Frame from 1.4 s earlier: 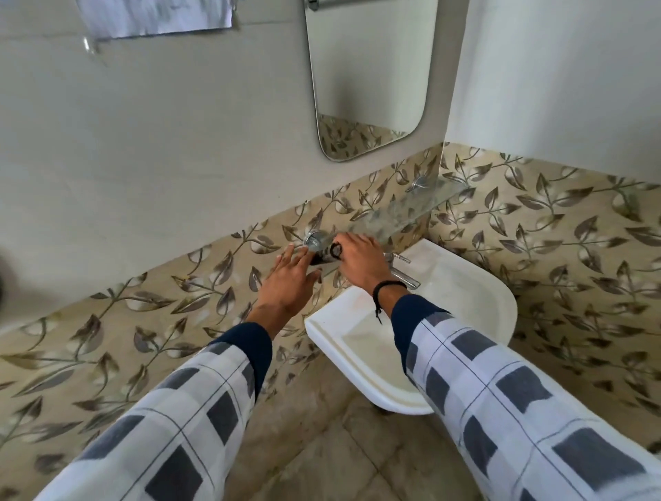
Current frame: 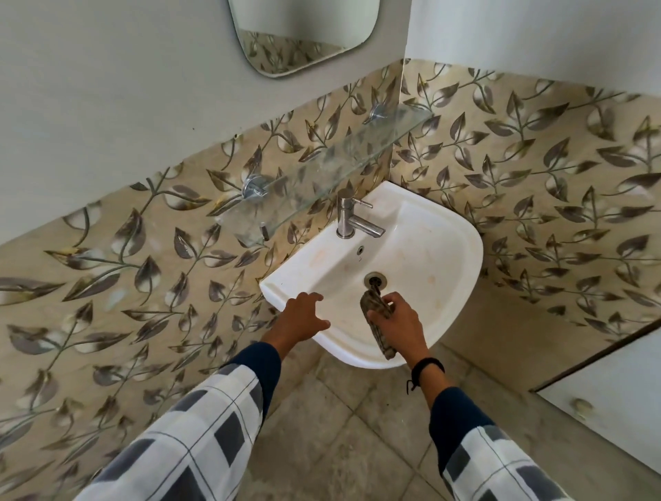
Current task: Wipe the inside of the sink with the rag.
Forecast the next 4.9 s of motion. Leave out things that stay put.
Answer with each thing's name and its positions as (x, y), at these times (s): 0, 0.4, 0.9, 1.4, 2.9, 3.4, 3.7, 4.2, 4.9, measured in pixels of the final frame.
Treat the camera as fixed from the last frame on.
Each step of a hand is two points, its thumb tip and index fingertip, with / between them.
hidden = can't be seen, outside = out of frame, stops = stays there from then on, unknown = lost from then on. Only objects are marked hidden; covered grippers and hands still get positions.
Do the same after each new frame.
brown checkered rag: (376, 320) (354, 340) (360, 337) (385, 279) (334, 237) (336, 251) (337, 245) stops
left hand: (330, 322)/(321, 298) (315, 315)/(299, 277) (315, 325)/(287, 288) (314, 327)/(288, 279) (315, 326)/(269, 275) (314, 327)/(290, 263) (313, 323)/(300, 260) (315, 295)/(296, 253) (309, 294)/(299, 254)
right hand: (370, 312)/(380, 305) (352, 332)/(361, 325) (371, 328)/(379, 337) (402, 262)/(393, 270) (336, 249)/(335, 234) (327, 264)/(325, 248) (324, 258)/(323, 241) (322, 251)/(325, 233) (322, 250)/(324, 233)

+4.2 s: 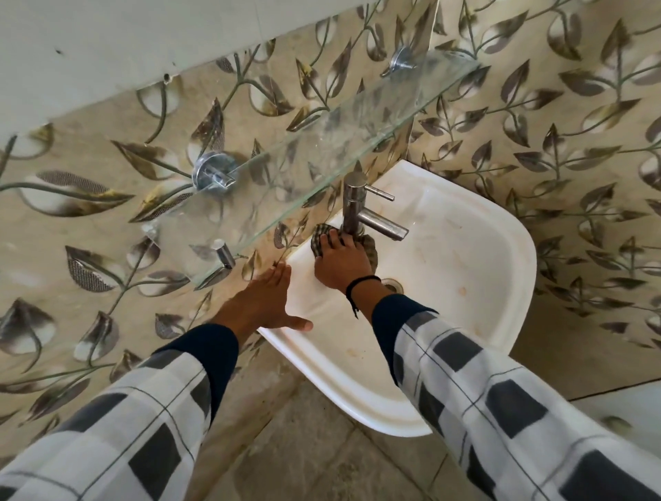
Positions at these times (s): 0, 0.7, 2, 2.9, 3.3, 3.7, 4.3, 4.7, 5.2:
left hand: (313, 323)/(286, 261) (304, 319)/(291, 262) (300, 327)/(293, 263) (305, 322)/(292, 263) (307, 319)/(291, 262) (299, 314)/(289, 261) (303, 314)/(288, 261) stops

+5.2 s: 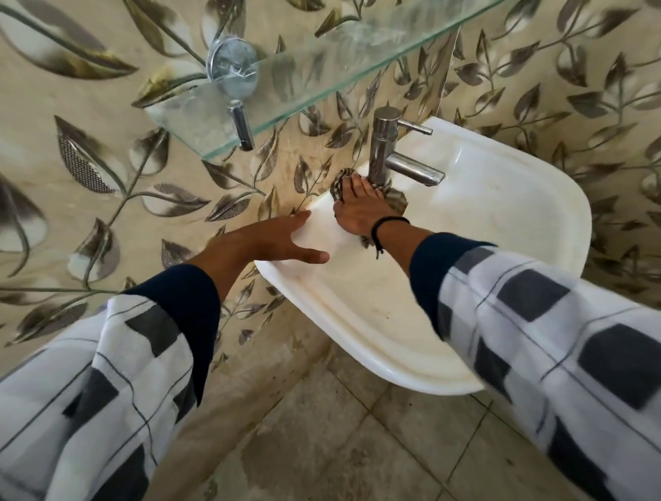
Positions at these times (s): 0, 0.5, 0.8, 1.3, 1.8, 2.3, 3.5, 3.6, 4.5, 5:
brown checkered rag: (367, 193) (357, 204) (352, 206) (334, 225) (332, 226) (365, 195) (315, 245) (319, 236) (311, 262) (314, 242)
left hand: (327, 256)/(307, 208) (323, 231)/(304, 213) (317, 295)/(275, 229) (311, 300)/(266, 230) stops
right hand: (340, 200)/(348, 175) (331, 215)/(333, 191) (323, 218)/(325, 193) (312, 240)/(302, 216) (305, 239)/(302, 213) (335, 198)/(348, 174) (303, 257)/(289, 232) (299, 249)/(288, 223) (300, 279)/(282, 259) (302, 257)/(287, 234)

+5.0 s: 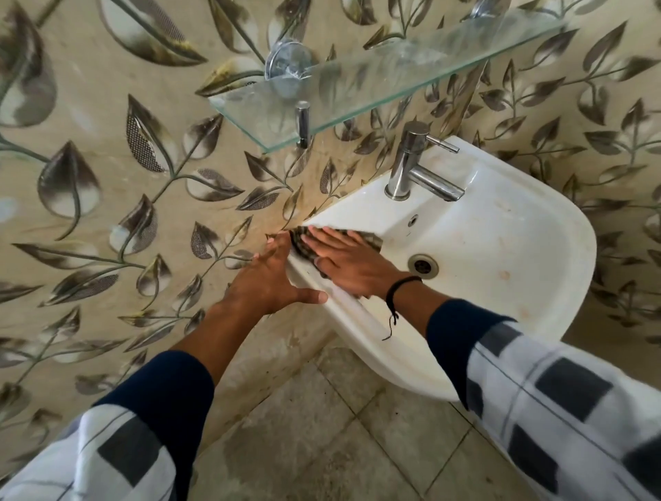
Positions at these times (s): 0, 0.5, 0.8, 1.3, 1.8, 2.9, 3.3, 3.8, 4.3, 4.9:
brown checkered rag: (333, 243) (362, 224) (361, 225) (355, 230) (376, 215) (343, 281) (350, 280) (349, 282) (347, 279) (352, 288)
left hand: (327, 299)/(288, 229) (329, 300)/(291, 230) (327, 297)/(286, 227) (328, 297)/(288, 227) (327, 297)/(288, 228) (371, 231)/(373, 196) (394, 228)/(385, 184) (390, 230)/(385, 185) (389, 231)/(382, 181) (389, 231)/(381, 181)
right hand: (320, 256)/(307, 231) (339, 224)/(338, 201) (342, 228)/(336, 206) (330, 237)/(324, 213) (354, 213)/(361, 190) (325, 293)/(313, 281) (336, 289)/(313, 267) (327, 292)/(315, 266) (323, 285)/(311, 264) (328, 299)/(318, 273)

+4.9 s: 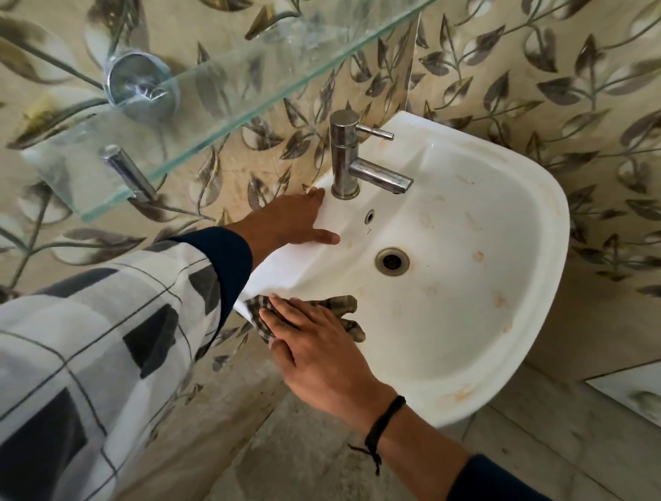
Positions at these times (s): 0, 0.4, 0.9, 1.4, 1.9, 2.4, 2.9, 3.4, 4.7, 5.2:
brown checkered rag: (302, 316) (324, 333) (335, 340) (355, 353) (367, 359) (365, 354) (361, 352) (358, 353) (397, 378) (439, 388)
right hand: (274, 338)/(262, 306) (295, 358)/(281, 326) (302, 370)/(290, 336) (316, 382)/(312, 343) (314, 373)/(321, 338) (314, 373)/(310, 334) (314, 375)/(311, 333) (313, 376)/(310, 332) (346, 398)/(341, 360) (380, 398)/(373, 366)

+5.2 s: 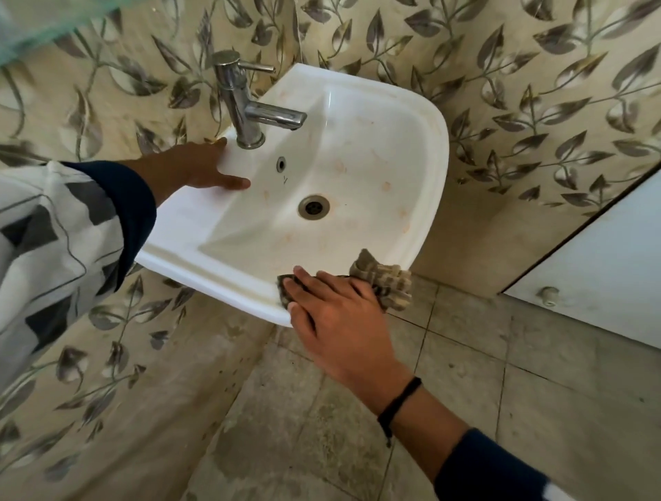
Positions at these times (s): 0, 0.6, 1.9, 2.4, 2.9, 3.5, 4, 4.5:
brown checkered rag: (351, 284) (388, 272) (387, 257) (409, 213) (417, 236) (431, 191) (430, 168) (431, 260)
right hand: (300, 302)/(294, 282) (336, 274)/(333, 246) (382, 257)/(379, 241) (403, 225)/(393, 223) (398, 237)/(433, 200) (422, 186)/(441, 162) (424, 155)/(441, 133) (462, 163)/(439, 173)

